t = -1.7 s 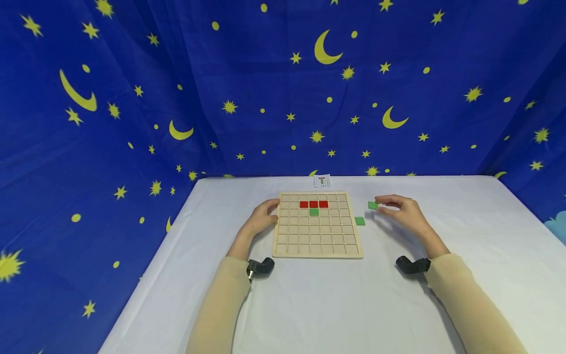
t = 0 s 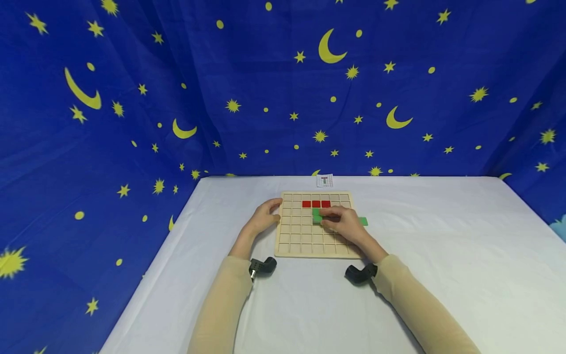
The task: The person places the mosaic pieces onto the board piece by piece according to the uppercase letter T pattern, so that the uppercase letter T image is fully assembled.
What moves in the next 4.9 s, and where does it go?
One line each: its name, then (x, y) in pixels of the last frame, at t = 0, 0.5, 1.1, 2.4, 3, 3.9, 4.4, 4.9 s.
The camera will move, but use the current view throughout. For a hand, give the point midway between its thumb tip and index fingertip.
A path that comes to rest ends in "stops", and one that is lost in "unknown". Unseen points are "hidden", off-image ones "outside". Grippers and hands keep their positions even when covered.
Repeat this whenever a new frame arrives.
green square mosaic tile: (363, 221) (363, 221) (363, 221) (363, 221) (363, 221) (363, 221) (363, 221) (370, 208)
right hand: (318, 218) (317, 219) (317, 219) (353, 206) (368, 213) (366, 221) (366, 221) (373, 208)

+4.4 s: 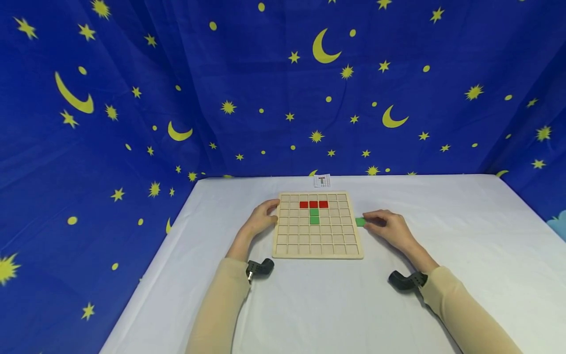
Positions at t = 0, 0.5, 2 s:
green square mosaic tile: (360, 221) (367, 208) hidden
right hand: (363, 220) (370, 207) unknown

